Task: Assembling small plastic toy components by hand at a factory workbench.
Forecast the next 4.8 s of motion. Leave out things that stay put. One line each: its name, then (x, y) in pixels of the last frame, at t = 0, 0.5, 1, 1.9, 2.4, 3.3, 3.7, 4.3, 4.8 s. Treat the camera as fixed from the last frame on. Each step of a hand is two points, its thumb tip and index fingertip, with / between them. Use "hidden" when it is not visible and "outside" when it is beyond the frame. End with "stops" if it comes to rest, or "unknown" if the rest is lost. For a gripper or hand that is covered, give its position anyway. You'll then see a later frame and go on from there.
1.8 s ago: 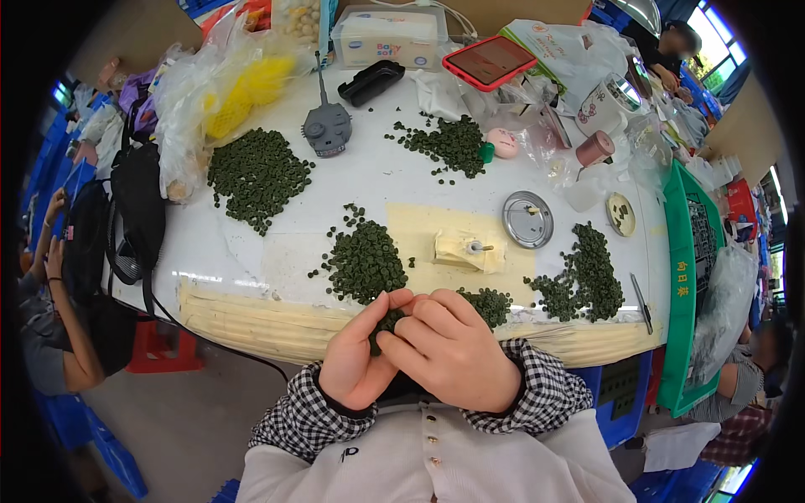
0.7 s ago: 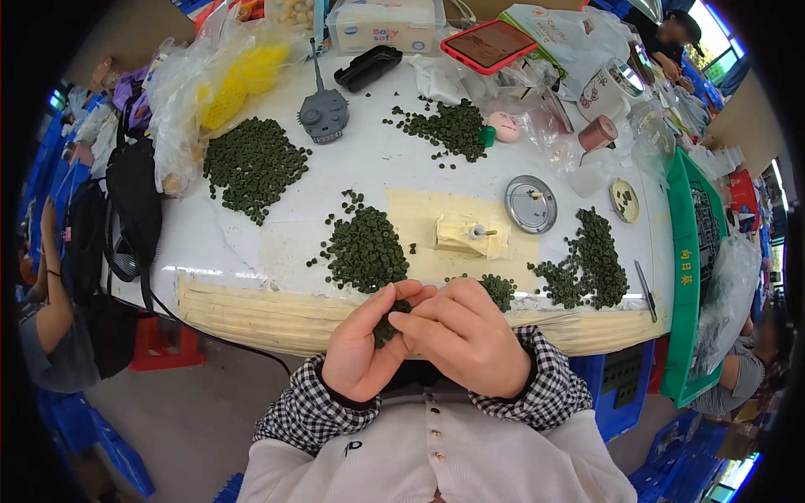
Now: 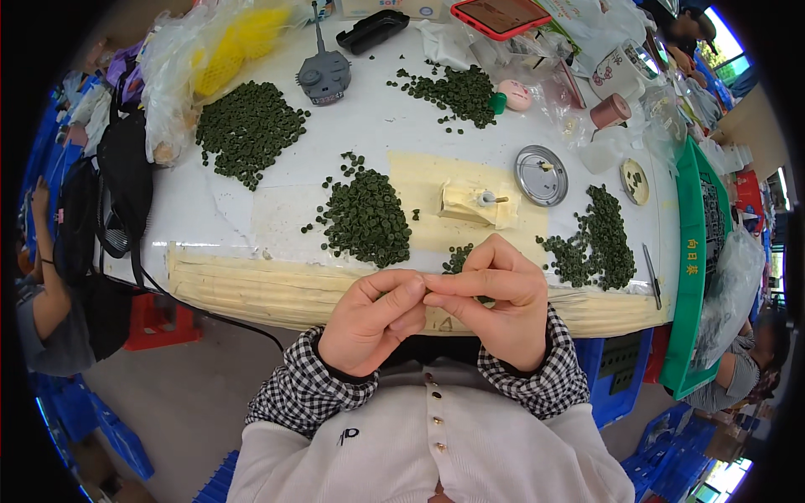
handful of small dark green plastic wheels: (384, 300) (379, 305) (348, 284) (387, 293) (387, 293) (388, 296) stops
left hand: (409, 279)/(437, 283) (409, 297)/(428, 298) (373, 273)/(390, 260) (420, 287)/(437, 276) (418, 285)/(434, 275) (419, 285)/(437, 287) (424, 288)/(439, 293) (425, 295)/(436, 291) (428, 295)/(434, 289)
right hand: (440, 301)/(435, 278) (444, 306)/(441, 285) (456, 292)/(463, 284) (443, 285)/(454, 276) (445, 279)/(449, 278) (445, 298)/(450, 284) (450, 299)/(451, 287) (452, 290)/(448, 279) (450, 294)/(446, 282)

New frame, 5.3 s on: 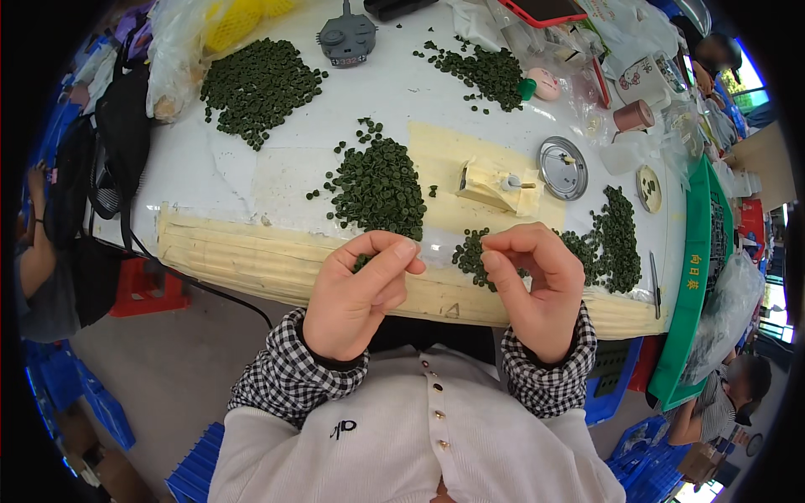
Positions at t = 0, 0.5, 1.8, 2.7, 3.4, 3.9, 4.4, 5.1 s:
handful of small dark green plastic wheels: (361, 263) (379, 282) (388, 270) (409, 271) (394, 262) (403, 266) (407, 268) (405, 274)
small dark green plastic cap: hidden hidden (472, 251) (465, 267) (466, 253) (459, 258) (462, 261) (463, 263)
left hand: (401, 247)/(410, 247) (380, 237)/(413, 238) (418, 271)/(432, 257) (452, 274)/(459, 256) (437, 264)/(441, 248) (446, 265)/(450, 247) (446, 268)/(455, 250) (450, 278)/(458, 257)
right hand: (486, 261)/(488, 248) (470, 255)/(479, 250) (485, 264)/(485, 252) (475, 274)/(477, 264) (482, 261)/(484, 251) (471, 272)/(478, 259) stops

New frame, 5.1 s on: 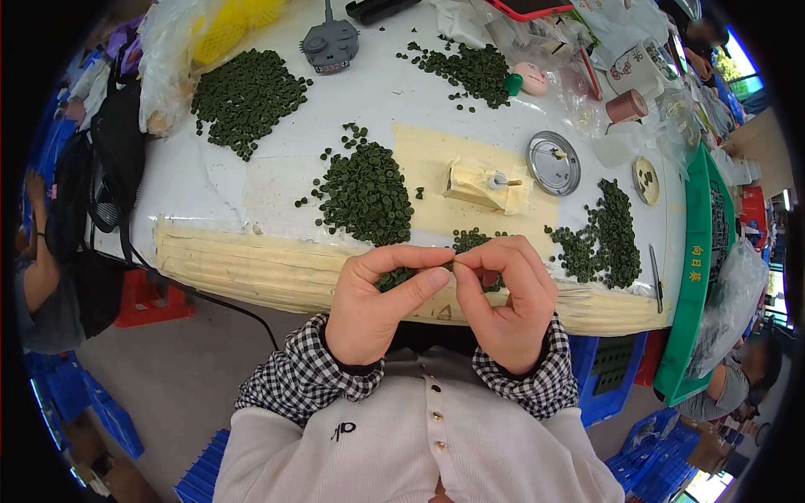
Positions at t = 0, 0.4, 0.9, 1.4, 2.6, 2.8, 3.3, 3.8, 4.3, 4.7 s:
small dark green plastic cap: (452, 264) (476, 275) (467, 283) (458, 297) (447, 281) (449, 288) (454, 301) (452, 285) (450, 280) (441, 287)
left hand: (439, 280)/(446, 259) (435, 272)/(438, 251) (429, 266)/(430, 249) (411, 257)/(423, 252) (429, 288)/(429, 278) (432, 290)/(438, 285) (440, 304)/(447, 302) (438, 290)/(444, 288) (438, 285)/(442, 279) (429, 291)/(434, 286)
right hand: (463, 269)/(472, 261) (473, 280)/(483, 270) (464, 287)/(475, 278) (456, 292)/(465, 289) (460, 286)/(460, 275) (461, 294)/(462, 282) (458, 307)/(467, 289) (461, 289)/(469, 277) (463, 287)/(469, 276) (454, 294)/(451, 279)

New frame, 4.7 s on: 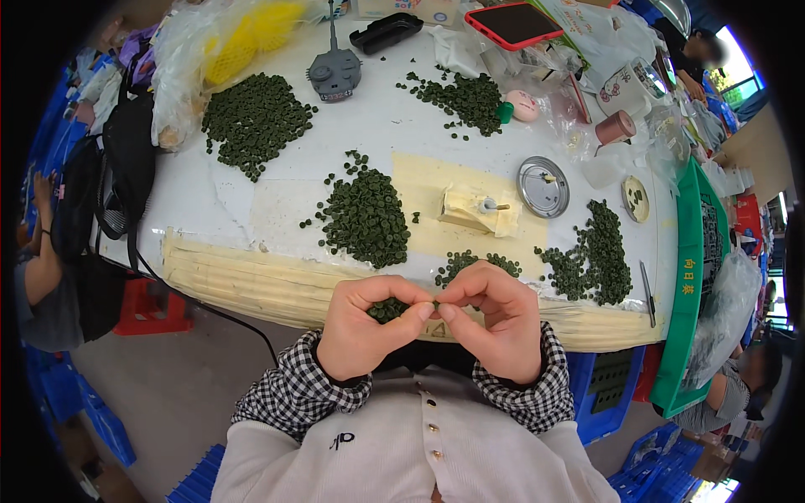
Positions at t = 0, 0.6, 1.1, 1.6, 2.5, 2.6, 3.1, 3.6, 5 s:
handful of small dark green plastic wheels: (387, 309) (350, 286) (372, 301) (387, 313) (385, 293) (386, 293) (390, 298) (387, 295) (386, 315)
small dark green plastic cap: hidden hidden (434, 278) (451, 278) (448, 298) (449, 297) (440, 293) (434, 291) (436, 310)
left hand: (424, 308)/(429, 304) (350, 248)/(370, 244) (374, 262)/(404, 257) (397, 275)/(429, 268) (407, 285)/(430, 276) (408, 285)/(431, 275) (420, 293)/(430, 288) (417, 290)/(427, 289) (425, 316)/(429, 311)
right hand: (447, 311)/(444, 297) (447, 287)/(452, 278) (445, 287)/(453, 279) (465, 286)/(466, 276) (457, 303)/(461, 293) (458, 302)/(462, 293) (453, 301)/(457, 290) (444, 307)/(448, 294) (448, 315)/(449, 307)

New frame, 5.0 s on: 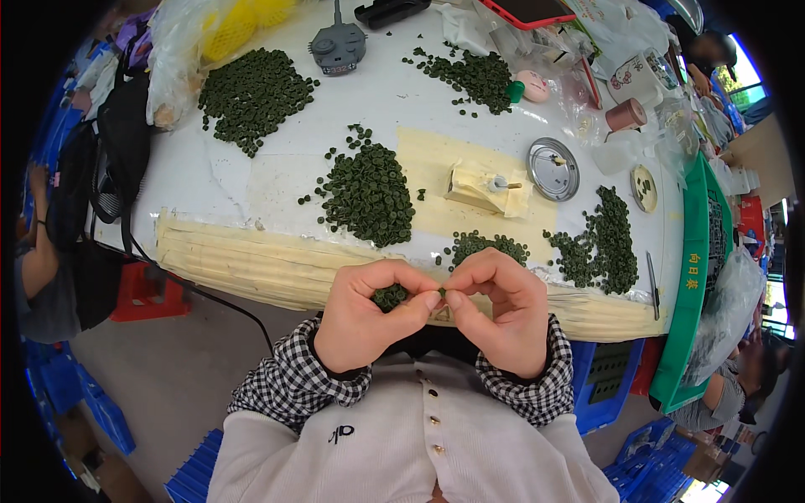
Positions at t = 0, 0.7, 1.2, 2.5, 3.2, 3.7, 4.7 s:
handful of small dark green plastic wheels: (389, 297) (360, 277) (382, 290) (387, 277) (390, 288) (395, 293) (392, 303)
small dark green plastic cap: hidden (439, 260) (459, 247) (452, 281) (446, 280) (447, 299) (450, 304)
left hand: (429, 299)/(434, 294) (367, 234)/(388, 223) (385, 246)/(415, 259) (415, 275)/(434, 256) (431, 292)/(434, 278) (432, 305)/(439, 293) (436, 308)/(444, 308)
right hand: (454, 298)/(455, 289) (453, 269)/(459, 262) (472, 260)/(472, 250) (461, 286)/(461, 273) (459, 287)/(459, 274) (461, 307)/(462, 293) (456, 312)/(466, 301)

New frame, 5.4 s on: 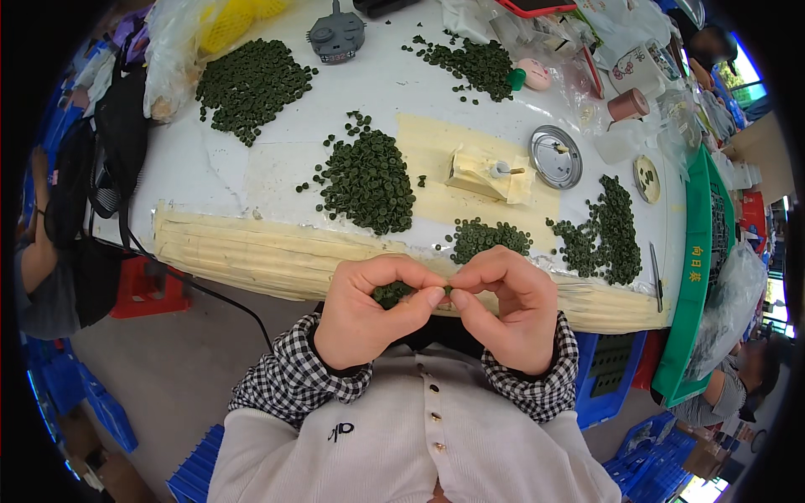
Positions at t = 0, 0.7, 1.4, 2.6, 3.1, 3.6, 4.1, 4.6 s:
handful of small dark green plastic wheels: (391, 294) (345, 255) (344, 270) (373, 302) (380, 280) (383, 276) (388, 272) (391, 272)
small dark green plastic cap: hidden hidden (446, 255) (455, 252) (431, 269) (437, 274) (462, 273) (453, 282)
small dark green plastic wheel: hidden hidden hidden (413, 255) (426, 262) (435, 270) stops
left hand: (433, 294)/(438, 289) (342, 209)/(366, 214) (341, 222)/(374, 218) (396, 254)/(424, 236) (417, 262)/(441, 256) (422, 264)/(447, 266) (416, 272)/(438, 259) (417, 269)/(436, 261)
right hand: (459, 295)/(460, 284) (464, 257)/(470, 248) (458, 263)/(466, 253) (468, 267)/(468, 249) (447, 277)/(449, 264) (451, 280)/(454, 268) (472, 281)/(476, 270) (464, 288)/(466, 272)

